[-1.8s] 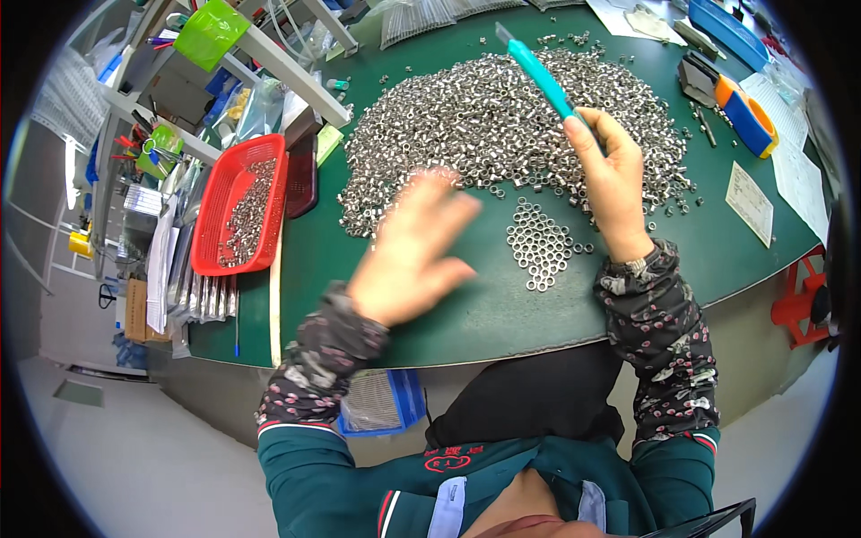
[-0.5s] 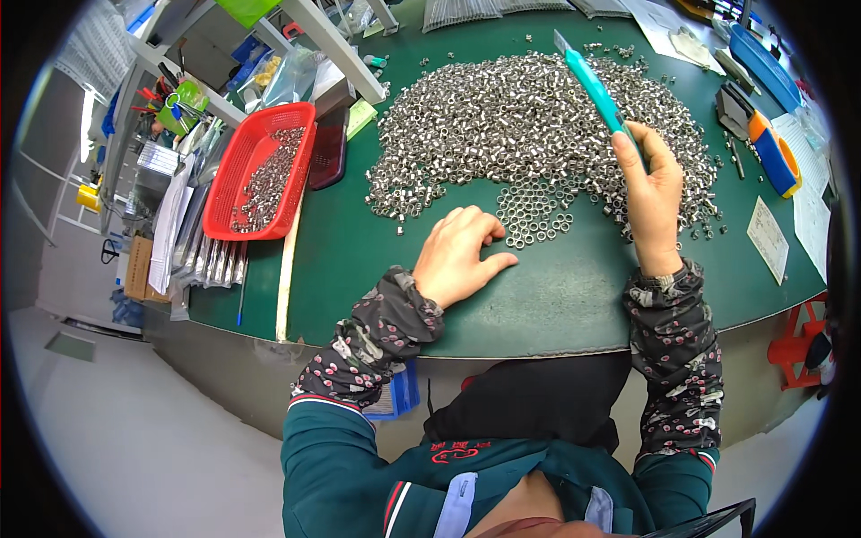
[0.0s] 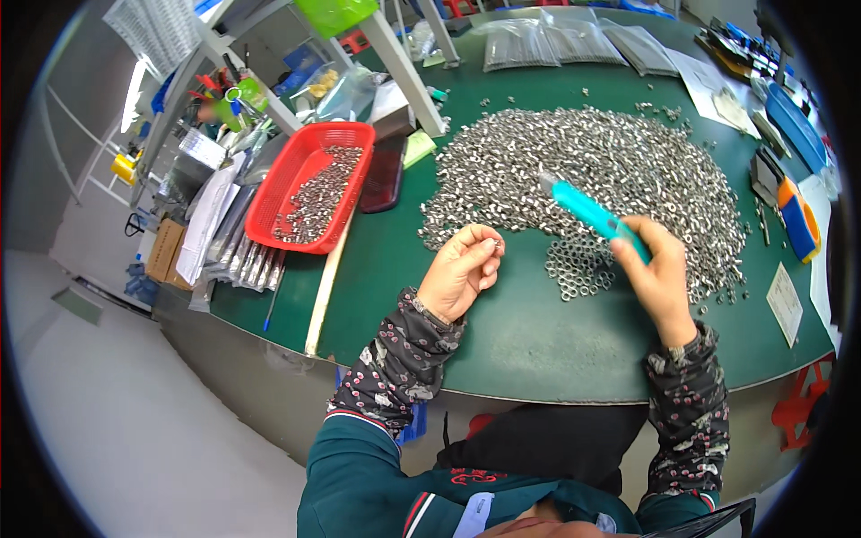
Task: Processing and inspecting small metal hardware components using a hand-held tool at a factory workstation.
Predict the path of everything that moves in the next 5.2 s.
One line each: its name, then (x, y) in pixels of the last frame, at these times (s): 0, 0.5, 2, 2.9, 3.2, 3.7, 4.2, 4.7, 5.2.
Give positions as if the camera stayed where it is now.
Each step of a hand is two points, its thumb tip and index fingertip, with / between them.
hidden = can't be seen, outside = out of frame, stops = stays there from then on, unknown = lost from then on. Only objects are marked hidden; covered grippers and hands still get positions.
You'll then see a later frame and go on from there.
teal utility knife: (597, 219) (550, 261) (557, 255) (552, 260) (548, 264) (546, 264) (549, 266) (555, 264) (562, 267)
small metal ring: (499, 246) (490, 236) (488, 232) (489, 234) (488, 241) (488, 246) (490, 255) (497, 265) (506, 270)
left hand: (492, 244)/(496, 241) (475, 231)/(486, 233) (472, 230)/(483, 234) (476, 232)/(485, 230) (477, 235)/(489, 238) (481, 234)/(485, 248) (487, 239)/(483, 259) (497, 253)/(489, 268) (505, 262)/(495, 278)
right hand: (615, 245)/(621, 231) (575, 278)/(581, 265) (577, 275)/(588, 255) (574, 279)/(581, 264) (572, 283)/(578, 268) (573, 283)/(580, 262) (578, 284)/(586, 259) (590, 275)/(593, 248) (604, 273)/(593, 251)

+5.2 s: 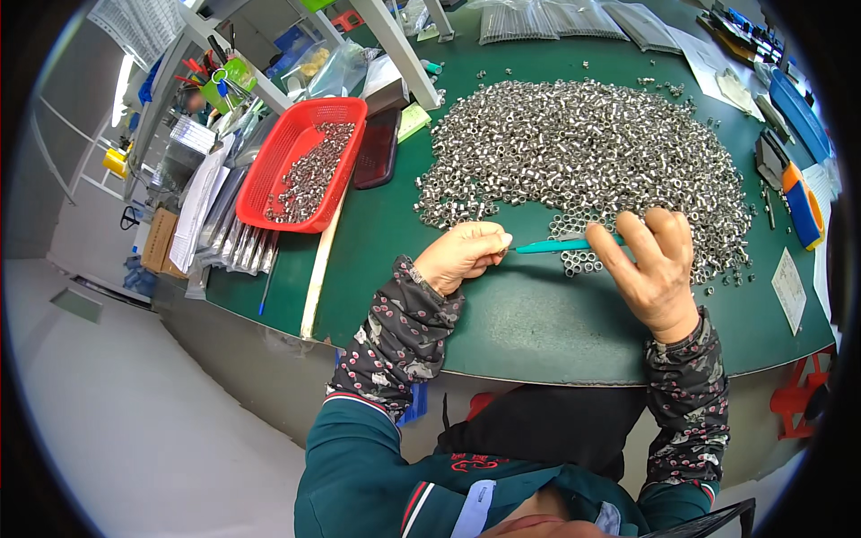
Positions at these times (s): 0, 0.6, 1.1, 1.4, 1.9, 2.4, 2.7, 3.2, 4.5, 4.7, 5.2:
teal utility knife: (568, 245) (569, 231) (559, 232) (557, 239) (556, 238) (554, 241) (554, 240) (553, 241) (551, 242) (553, 235) (552, 243)
small metal ring: (507, 247) (492, 217) (491, 214) (493, 218) (489, 212) (494, 219) (492, 220) (493, 218) (488, 220) (485, 212) (491, 219)
left hand: (507, 238)/(497, 256) (479, 211)/(495, 212) (479, 210)/(489, 209) (485, 213)/(493, 213) (481, 210)/(487, 207) (487, 216)/(492, 213) (486, 218)/(491, 214) (483, 214)/(490, 211) (481, 211)/(485, 217) (474, 206)/(480, 216) (483, 210)/(485, 217)
right hand: (611, 251)/(600, 229) (601, 244)/(605, 219) (584, 252)/(595, 231) (582, 255)/(590, 240) (582, 253)/(590, 250) (584, 254)/(589, 258) (579, 257)/(594, 246) (578, 260)/(589, 254) (576, 260)/(591, 246) (579, 257)/(594, 240) (576, 261)/(588, 250)

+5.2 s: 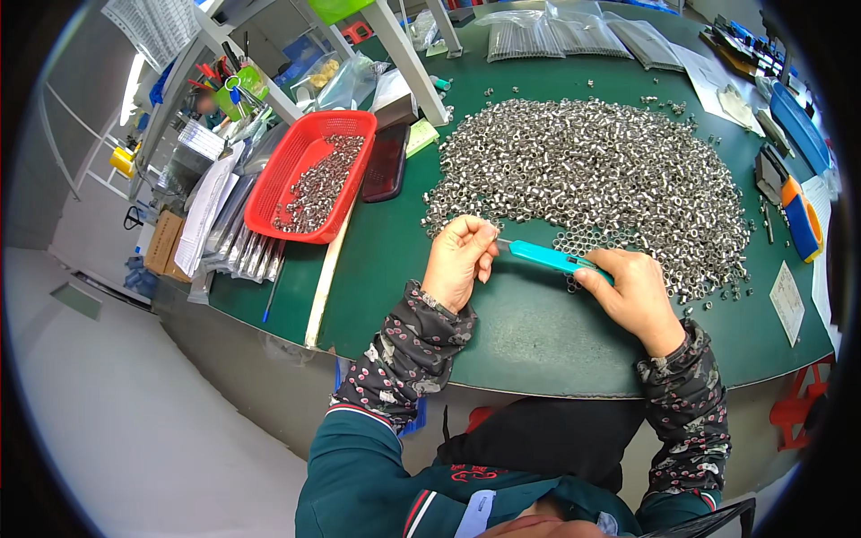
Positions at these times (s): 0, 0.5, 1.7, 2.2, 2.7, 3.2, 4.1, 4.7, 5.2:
teal utility knife: (556, 260) (558, 253) (590, 212) (566, 241) (557, 257) (553, 255) (553, 257) (553, 259) (556, 264)
small metal ring: hidden hidden hidden (490, 231) (494, 229) (495, 234) (493, 238) (491, 245) (494, 257)
left hand: (489, 226)/(491, 233) (481, 221)/(482, 228) (547, 266)/(543, 251) (478, 227)/(482, 223) (483, 225)/(494, 226) (482, 227)/(494, 227) (483, 226)/(493, 236) (487, 227)/(491, 243) (494, 243)/(488, 259)
right hand: (579, 277)/(590, 267) (581, 273)/(596, 266) (608, 239)/(617, 234) (590, 259)/(600, 254) (579, 273)/(592, 270) (579, 273)/(592, 263) unknown

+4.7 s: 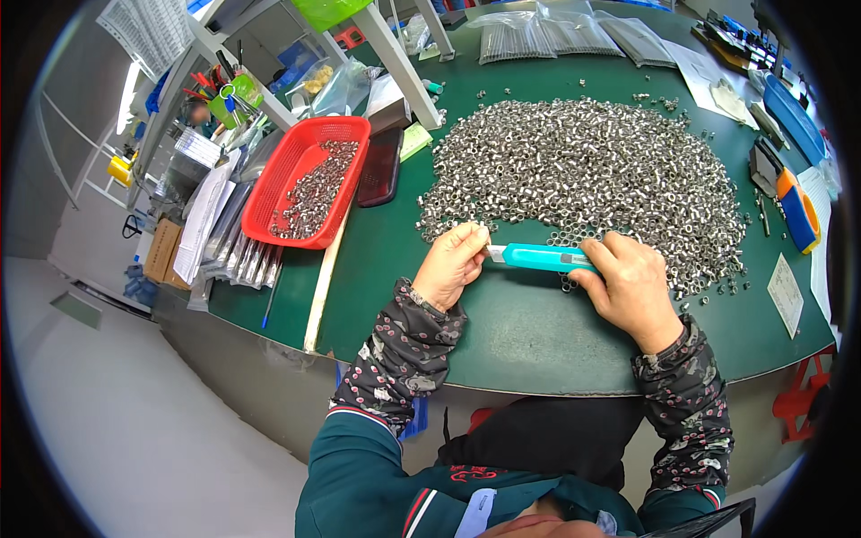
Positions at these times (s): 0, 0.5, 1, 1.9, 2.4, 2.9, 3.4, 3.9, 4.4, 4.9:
small metal ring: (486, 246) (489, 258) (498, 268) (486, 231) (486, 231) (486, 236) (487, 237) (479, 226) (485, 226) (486, 229)
left hand: (482, 229)/(486, 244) (489, 244)/(483, 260) (500, 258)/(491, 272) (476, 227)/(484, 228) (475, 228)/(480, 223) (476, 227)/(485, 227) (479, 229)/(489, 234) (467, 220)/(481, 232) (474, 226)/(484, 227) (477, 228)/(488, 225)

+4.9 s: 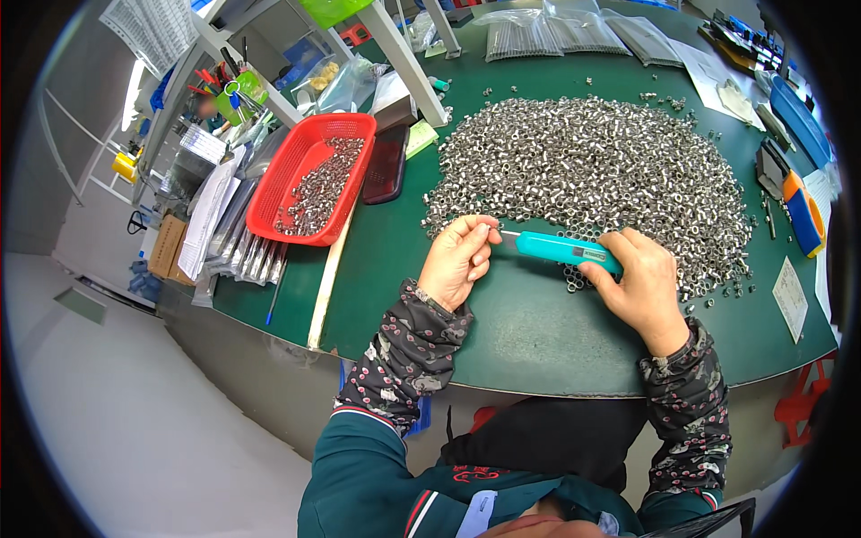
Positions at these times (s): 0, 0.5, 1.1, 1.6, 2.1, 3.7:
teal utility knife: (564, 250) (559, 253) (555, 253) (583, 212) (588, 207) (562, 251)
left hand: (483, 226)/(494, 224) (482, 226)/(487, 224) (487, 230)/(490, 227) (478, 221)/(487, 227) (544, 249)/(541, 233) (477, 223)/(488, 224)
right hand: (588, 267)/(606, 251) (581, 270)/(604, 266) (578, 271)/(602, 265) (602, 237)/(623, 240) (608, 234)/(627, 239) (583, 269)/(605, 266)

